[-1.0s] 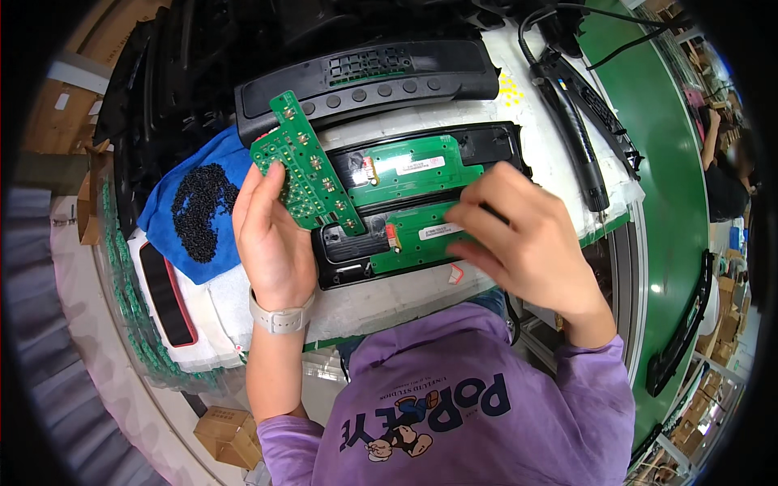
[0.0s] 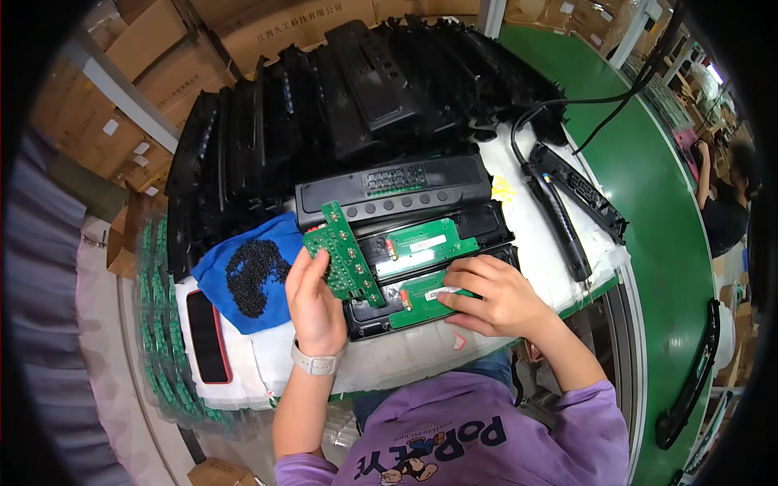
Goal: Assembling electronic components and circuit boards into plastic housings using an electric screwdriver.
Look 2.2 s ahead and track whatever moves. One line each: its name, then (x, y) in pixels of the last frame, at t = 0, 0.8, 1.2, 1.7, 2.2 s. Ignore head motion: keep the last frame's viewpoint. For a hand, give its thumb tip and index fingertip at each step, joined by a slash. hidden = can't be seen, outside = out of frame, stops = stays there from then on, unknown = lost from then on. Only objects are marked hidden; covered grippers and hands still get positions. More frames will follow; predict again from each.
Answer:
green circuit board: (342, 258) (333, 257) (313, 257) (241, 285) (430, 373)
black plastic housing with button panel: hidden (436, 71) (430, 78) (438, 341) (442, 338)
left hand: (320, 252)/(326, 231) (310, 249)/(316, 228) (287, 252)/(294, 233) (214, 293)/(219, 271) (406, 381)/(410, 380)
right hand: (458, 320)/(450, 297) (442, 88)/(453, 81) (477, 151)/(480, 140) (506, 354)/(503, 345) (488, 357)/(477, 337)

